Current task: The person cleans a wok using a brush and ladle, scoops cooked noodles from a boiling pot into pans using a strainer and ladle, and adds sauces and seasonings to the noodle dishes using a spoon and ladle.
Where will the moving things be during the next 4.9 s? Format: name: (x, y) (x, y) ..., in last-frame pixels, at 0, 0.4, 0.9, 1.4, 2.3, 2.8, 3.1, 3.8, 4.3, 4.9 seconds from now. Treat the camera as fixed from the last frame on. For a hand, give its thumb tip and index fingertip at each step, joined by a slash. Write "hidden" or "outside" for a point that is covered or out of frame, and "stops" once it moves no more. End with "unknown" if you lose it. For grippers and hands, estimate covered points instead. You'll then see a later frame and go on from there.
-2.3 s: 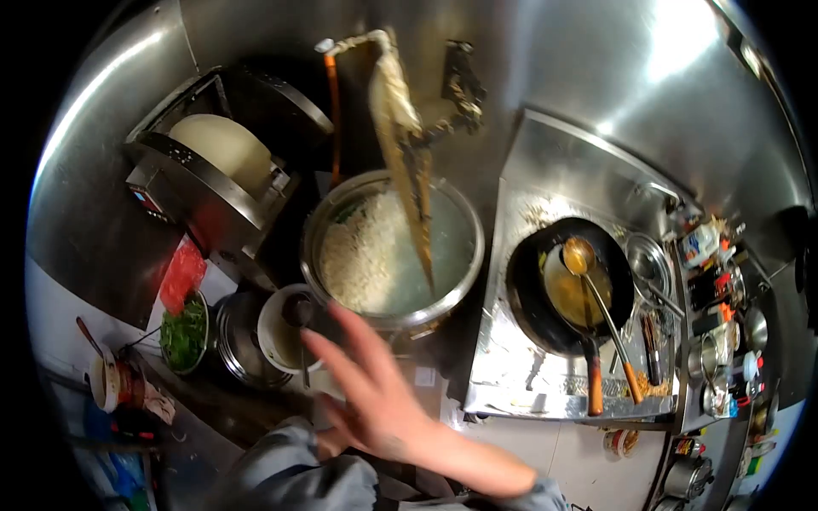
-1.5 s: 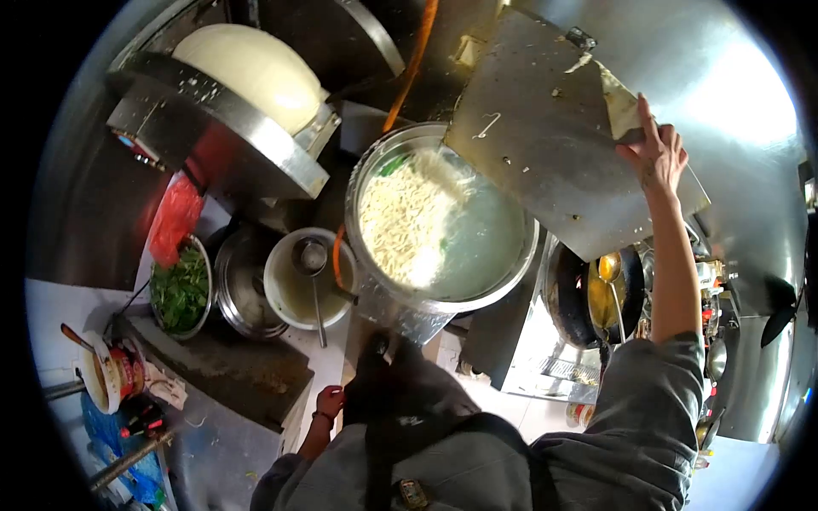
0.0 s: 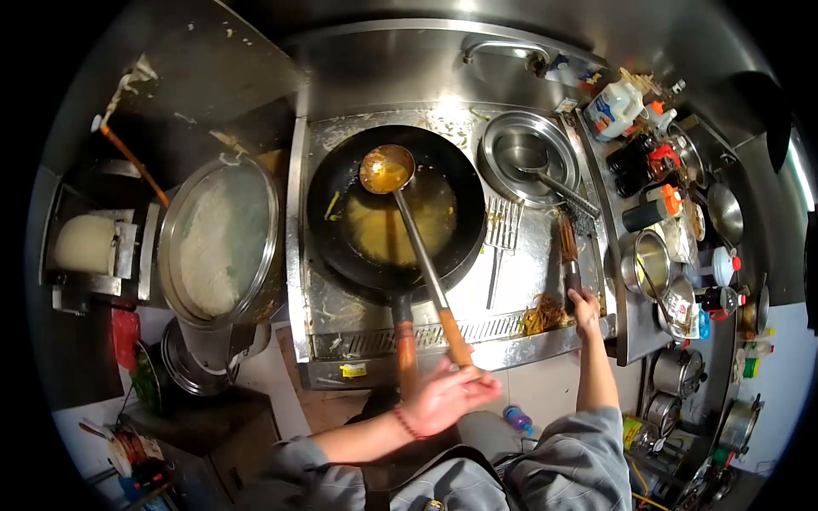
long steel ladle with wooden grip: (418, 249) (389, 276) (391, 271) (400, 260) (378, 281) (376, 282) (384, 285) (323, 314) (343, 336) (315, 337)
bamboo wok brush: (570, 259) (460, 233) (425, 213) (412, 214) (448, 214) (417, 221) (415, 233) (427, 232) (444, 210) (415, 207)
left hand: (466, 373)/(478, 351) (348, 394)/(359, 371) (396, 363)/(420, 342) (422, 360)/(441, 339) (375, 424)/(351, 385) (393, 405)/(373, 374) (381, 390)/(395, 369) (353, 467)/(332, 445) (382, 446)/(370, 426) (344, 451)/(322, 443)
right hand: (569, 295)/(569, 294) (478, 274)/(487, 238) (452, 218)/(450, 211) (431, 225)/(417, 204) (476, 245)/(478, 215) (455, 248)/(456, 218) (437, 255)/(441, 232) (446, 249)/(443, 227) (459, 233)/(465, 211) (422, 231)/(425, 210)

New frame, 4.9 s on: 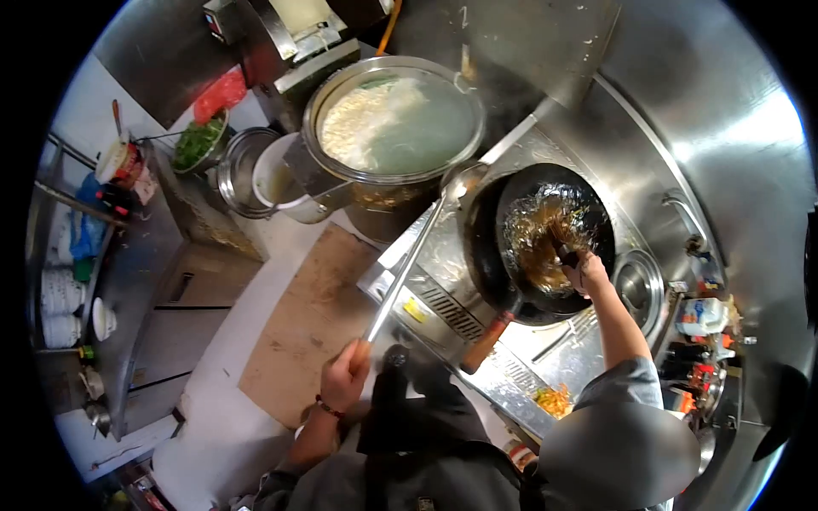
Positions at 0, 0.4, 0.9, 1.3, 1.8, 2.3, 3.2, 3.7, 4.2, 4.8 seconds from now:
long steel ladle with wooden grip: (412, 258) (360, 111) (353, 157) (354, 112) (362, 138) (399, 242) (426, 283) stops
bamboo wok brush: (564, 252) (564, 246) (565, 253) (565, 252) (571, 274) (548, 281) (554, 299) (570, 312) (592, 265) (554, 238)
left hand: (367, 360)/(357, 336) (338, 144)/(339, 127) (313, 207)/(312, 184) (343, 138)/(341, 128) (300, 217)/(314, 179) (363, 361)/(357, 334) (411, 375)/(403, 350) (491, 370)/(487, 343) (490, 366)/(488, 340) (492, 372)/(488, 341)
right hand: (565, 271)/(575, 260) (568, 273)/(579, 261) (567, 280)/(577, 265) (564, 277)/(577, 265) (583, 300)/(589, 278) (559, 304)/(564, 289) (562, 314)/(564, 295) (596, 332)/(593, 316) (598, 289)/(605, 272) (548, 256)/(558, 245)

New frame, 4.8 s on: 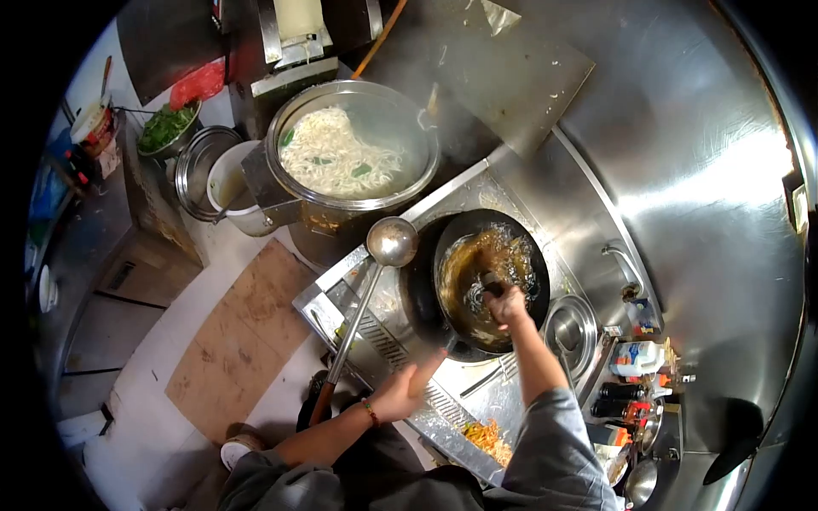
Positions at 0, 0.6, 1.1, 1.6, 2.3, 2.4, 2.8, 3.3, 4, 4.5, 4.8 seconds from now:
black wok with wooden handle: (492, 281) (490, 280) (490, 281) (491, 281) (490, 281) (491, 284) (490, 283) (490, 282) (495, 284) (505, 292) (522, 293)
bamboo wok brush: (491, 277) (469, 315) (489, 315) (504, 316) (468, 322) (501, 351) (503, 301) (505, 354) (550, 364) (513, 428) (486, 305)
left hand: (421, 401)/(418, 371) (420, 399)/(419, 373) (420, 399)/(413, 371) (417, 394)/(417, 365) (414, 393)/(413, 362) (417, 396)/(416, 372) (416, 395)/(418, 365) (420, 399)/(423, 375) (454, 400)/(452, 394) (443, 416)/(444, 398) (443, 422)/(448, 403)
right hand: (484, 294)/(494, 284) (473, 330)/(474, 312) (494, 335)/(497, 310) (514, 342)/(525, 330) (474, 339)/(474, 318) (522, 373)/(522, 366) (512, 320)/(519, 300) (535, 370)/(535, 359) (557, 394)/(571, 379) (507, 467)/(519, 452) (511, 378)/(505, 355)

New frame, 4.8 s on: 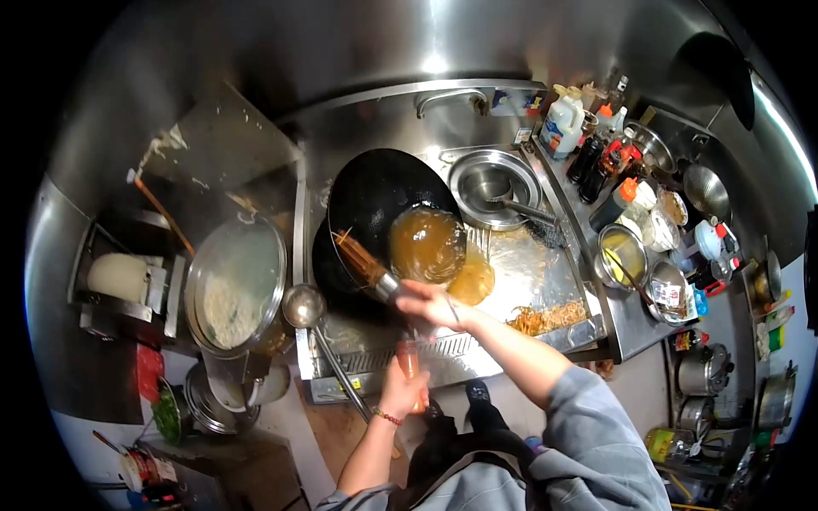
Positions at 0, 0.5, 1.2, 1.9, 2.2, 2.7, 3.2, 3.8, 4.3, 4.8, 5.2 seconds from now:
black wok with wooden handle: (396, 224) (404, 225) (418, 227) (433, 230) (424, 229) (377, 247) stops
long steel ladle with wooden grip: (332, 362) (332, 362) (332, 362) (332, 362) (332, 362) (333, 362) (322, 376) (700, 156) (670, 163) (694, 172) (695, 179)
bamboo wok brush: (371, 270) (420, 263) (445, 265) (476, 269) (513, 280) (513, 290) stops
left hand: (429, 374)/(416, 358) (436, 372)/(424, 360) (445, 375)/(435, 364) (452, 379)/(440, 368) (435, 380)/(423, 369) (403, 357)/(398, 354) (267, 439)/(260, 435) (444, 414)/(437, 416) (504, 409)/(500, 408) (505, 407)/(504, 401) (494, 415)/(492, 408)
right hand: (402, 304)/(399, 289) (455, 288)/(449, 285) (468, 274)/(465, 276) (486, 274)/(483, 281) (525, 309)/(548, 284) (389, 457)/(386, 430) (419, 451)/(405, 451) (703, 221)/(702, 218) (679, 173)/(681, 173) (711, 182)/(705, 184) (716, 193)/(703, 194)

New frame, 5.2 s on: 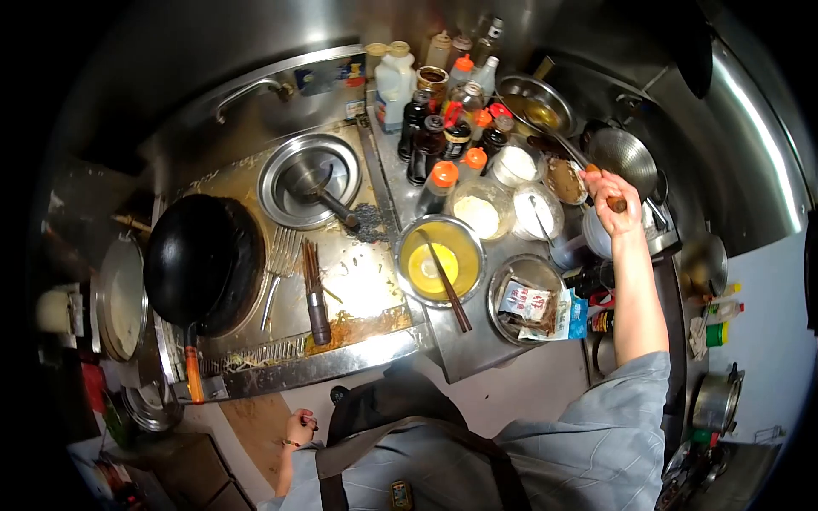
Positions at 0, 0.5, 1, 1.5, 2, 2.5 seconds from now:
long steel ladle with wooden grip: (569, 148) (535, 84) (172, 295) (209, 296) (181, 330) (146, 353)
left hand: (311, 422)/(310, 415) (299, 452)/(295, 447) (265, 459)/(263, 455) (266, 388)/(269, 386) (280, 381)/(286, 377) outside/(235, 510)
right hand: (606, 171)/(581, 172) (626, 136)/(581, 130) (212, 392)/(207, 370) (258, 357)/(253, 339) (204, 368)/(179, 347) (166, 403)/(165, 399)

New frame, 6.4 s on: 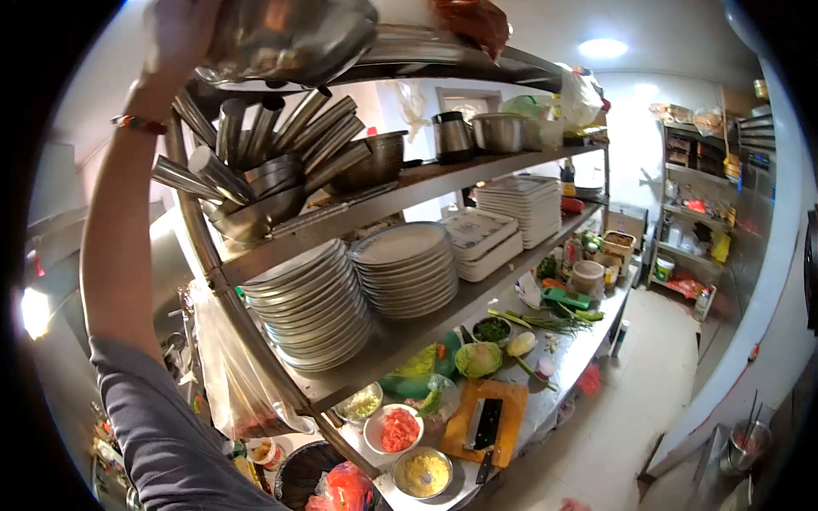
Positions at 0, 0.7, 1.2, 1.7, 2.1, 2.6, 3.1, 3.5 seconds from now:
steel pan with tube handle: (289, 36) outside hidden hidden hidden hidden hidden hidden
steel pan with tube handle: (289, 41) outside hidden hidden hidden hidden hidden hidden
left hand: (207, 2)/outside outside unknown
right hand: (562, 510)/(564, 501) outside unknown

